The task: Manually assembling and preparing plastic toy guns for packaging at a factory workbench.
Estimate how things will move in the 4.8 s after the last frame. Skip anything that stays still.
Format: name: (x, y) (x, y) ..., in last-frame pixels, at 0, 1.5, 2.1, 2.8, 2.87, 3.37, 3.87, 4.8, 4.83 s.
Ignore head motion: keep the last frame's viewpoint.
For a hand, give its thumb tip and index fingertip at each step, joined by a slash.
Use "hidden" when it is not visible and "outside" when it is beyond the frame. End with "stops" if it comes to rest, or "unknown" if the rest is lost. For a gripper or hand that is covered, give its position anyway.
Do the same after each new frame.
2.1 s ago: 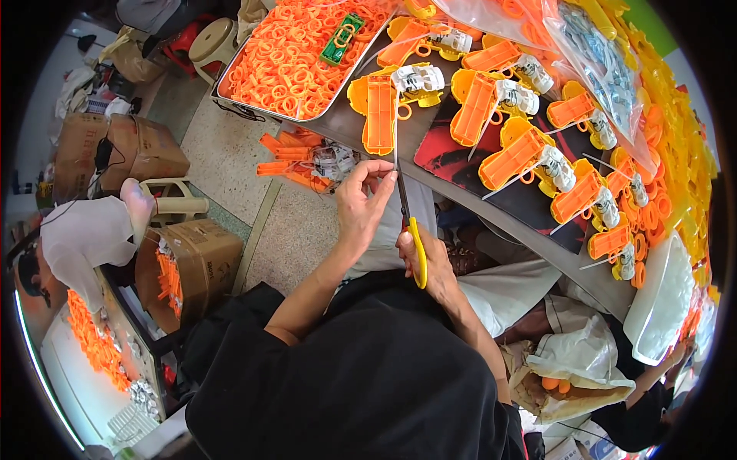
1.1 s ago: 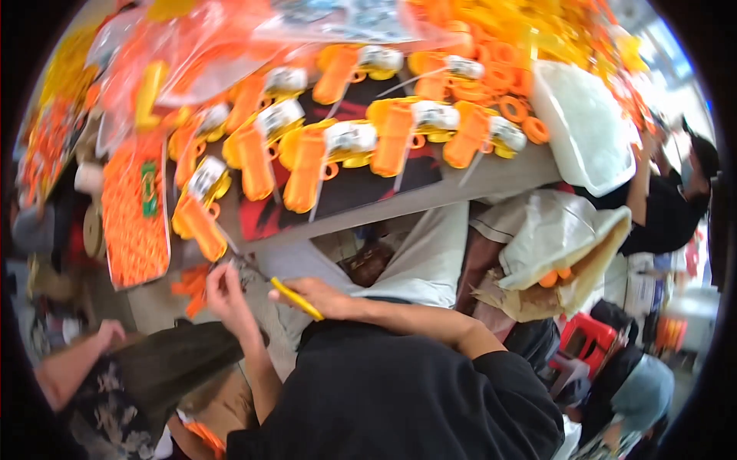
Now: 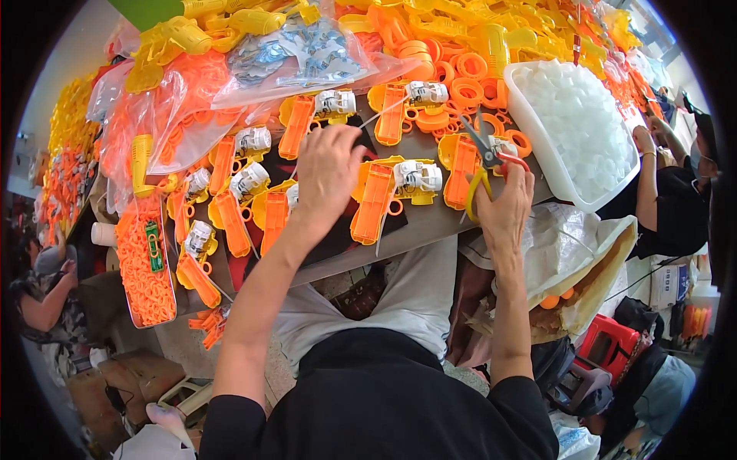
scissors with yellow and red handles: (488, 164) (417, 213) (399, 207) (309, 222) (305, 221) (298, 220) (293, 226) (268, 261) (261, 266)
left hand: (363, 150)/(357, 133) (407, 161)/(402, 158) (284, 168)/(279, 167) (292, 167)/(287, 168) (289, 166)/(285, 167) (293, 170)/(288, 170) (295, 171)/(289, 172) (224, 203)/(221, 203) (226, 205)/(223, 205)
right hand: (476, 178)/(499, 168) (424, 193)/(405, 227) (397, 196)/(387, 228) (306, 201)/(295, 242) (304, 202)/(293, 242) (295, 198)/(283, 237) (292, 197)/(280, 236) (260, 243)/(274, 276) (253, 249)/(267, 282)

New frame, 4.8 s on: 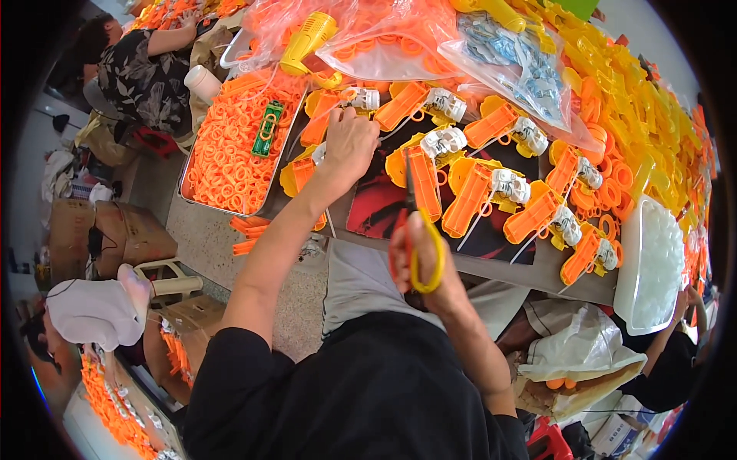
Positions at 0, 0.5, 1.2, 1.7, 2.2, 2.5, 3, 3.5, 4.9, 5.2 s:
scissors with yellow and red handles: (416, 228) (371, 191) (371, 195) (398, 211) (414, 213) (379, 219) (326, 214) (324, 214) (264, 126) (250, 125)
green battery pack: (267, 128) (267, 128) (267, 128) (267, 128) (267, 128) (267, 128) (267, 128) (267, 128) (222, 118) (188, 160)
left hand: (375, 138)/(370, 136) (378, 140)/(373, 135) (365, 145)/(360, 141) (335, 193)/(323, 157) (312, 150)/(307, 134) (297, 136)/(295, 135) (312, 162)/(308, 158) (317, 166)/(313, 167) (224, 127)/(216, 115) (192, 164)/(189, 149)
right hand: (427, 209)/(402, 243) (377, 170)/(352, 202) (379, 177)/(358, 210) (398, 198)/(379, 230) (411, 202)/(394, 232) (373, 207)/(363, 239) (327, 192)/(310, 235) (324, 186)/(311, 231) (247, 150)/(265, 155) (271, 130)/(271, 122)

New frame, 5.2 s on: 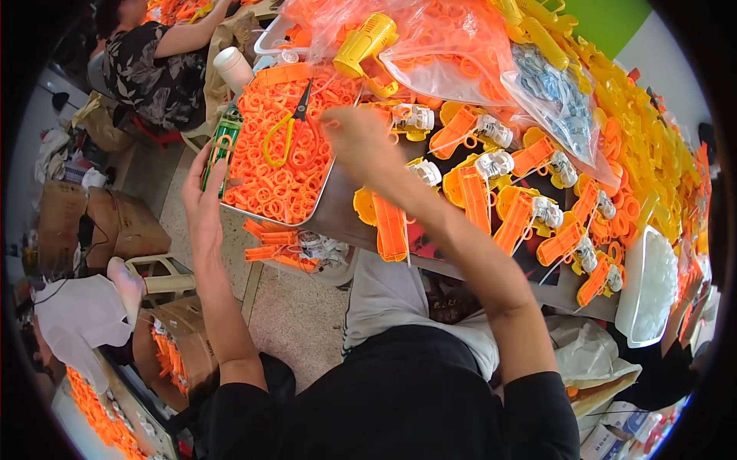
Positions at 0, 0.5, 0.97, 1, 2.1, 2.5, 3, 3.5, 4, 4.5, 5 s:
green battery pack: (221, 152) (289, 157) (465, 195) (479, 200) (638, 260) (625, 249) (625, 245) (614, 171) (606, 165) (608, 168) (597, 207)
left hand: (224, 157)/(219, 139) (281, 174)/(275, 146) (445, 207)/(451, 169) (463, 215)/(469, 177) (594, 286)/(599, 249) (590, 282)/(595, 248) (589, 276)/(587, 248) (578, 206)/(573, 178) (577, 205)/(573, 184) (579, 207)/(576, 186) (558, 247)/(563, 227)
right hand: (324, 132)/(320, 122) (454, 124)/(453, 117) (560, 200)/(566, 189) (556, 208)/(557, 192) (642, 261)/(637, 253) (625, 249)/(621, 242) (623, 246)/(620, 242) (614, 171)/(616, 173) (604, 165)/(608, 163) (609, 168)/(611, 168) (595, 206)/(596, 204)

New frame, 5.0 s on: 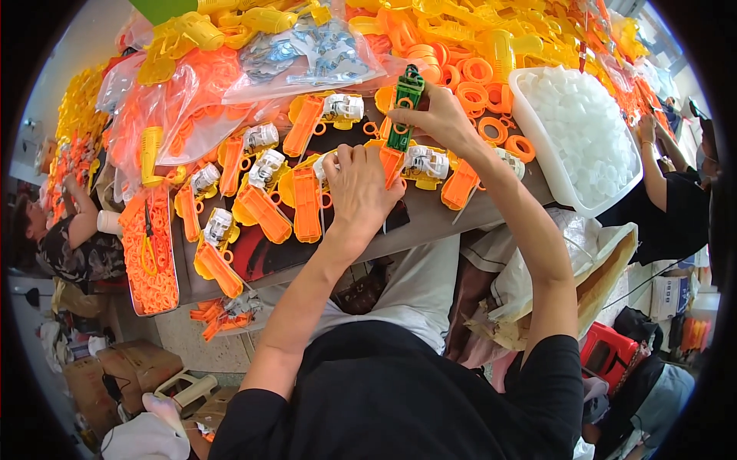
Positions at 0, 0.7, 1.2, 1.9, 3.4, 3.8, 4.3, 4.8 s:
green battery pack: (404, 109) (396, 110) (341, 60) (320, 68) (298, 130) (234, 141) (228, 156) (229, 153)
left hand: (393, 180)/(376, 159) (390, 181)/(376, 162) (314, 130)/(295, 108) (321, 128)/(305, 116) (296, 211)/(262, 196) (264, 216)/(236, 206) (269, 208)/(241, 205) (268, 208)/(242, 205)
right hand: (388, 113)/(400, 107) (381, 116)/(393, 102) (326, 65)/(340, 60) (303, 74)/(326, 63) (284, 143)/(290, 124) (222, 151)/(231, 139) (218, 171)/(227, 153) (219, 168)/(229, 150)

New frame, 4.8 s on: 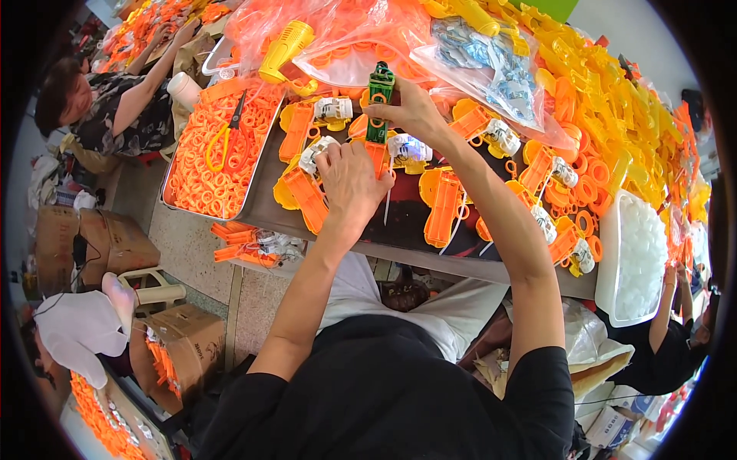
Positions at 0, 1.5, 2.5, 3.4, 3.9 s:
green battery pack: (379, 103) (364, 59) (313, 75) (291, 122) (298, 124)
left hand: (383, 176)/(359, 159) (318, 127)/(301, 108) (317, 157)/(291, 134) (317, 174)/(302, 168) (311, 177)/(270, 156)
right hand: (364, 111)/(377, 100) (351, 61)/(364, 56) (300, 81)/(314, 72) (288, 121)/(295, 117) (301, 115)/(305, 110)

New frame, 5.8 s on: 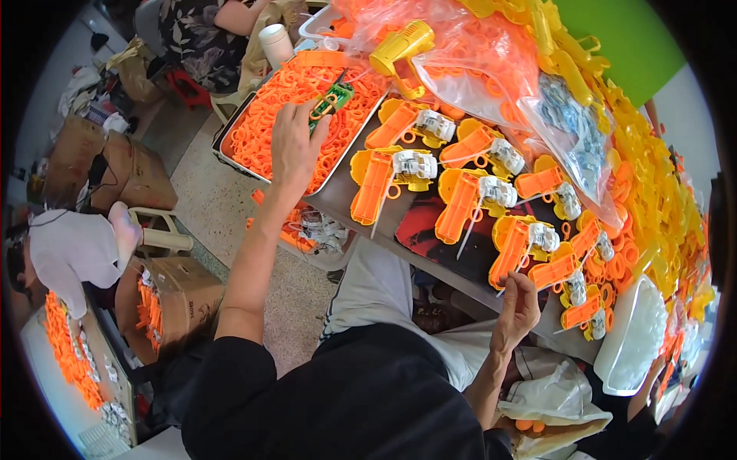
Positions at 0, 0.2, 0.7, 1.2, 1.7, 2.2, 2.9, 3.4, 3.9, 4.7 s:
green battery pack: (328, 105) (344, 99) (356, 111) stops
small white plastic cap: hidden hidden hidden hidden hidden (556, 278) (530, 274) (521, 280) (514, 272) (502, 259)
left hand: (329, 118)/(316, 101) (341, 114)/(333, 97) (467, 276)/(486, 272) (474, 277)/(487, 275) (459, 272)/(472, 272) (517, 270)/(524, 265) (522, 270)/(529, 269) (511, 285)/(522, 275) (501, 275)/(521, 266) (490, 266)/(506, 255)
right hand: (511, 282)/(510, 274) (513, 296)/(514, 289) (508, 316)/(514, 309) (618, 341)/(622, 335) (643, 274)/(647, 280) (574, 285)/(563, 268) (542, 282)/(535, 260) (526, 286)/(529, 268) (505, 278)/(514, 274) (523, 240)/(534, 227)

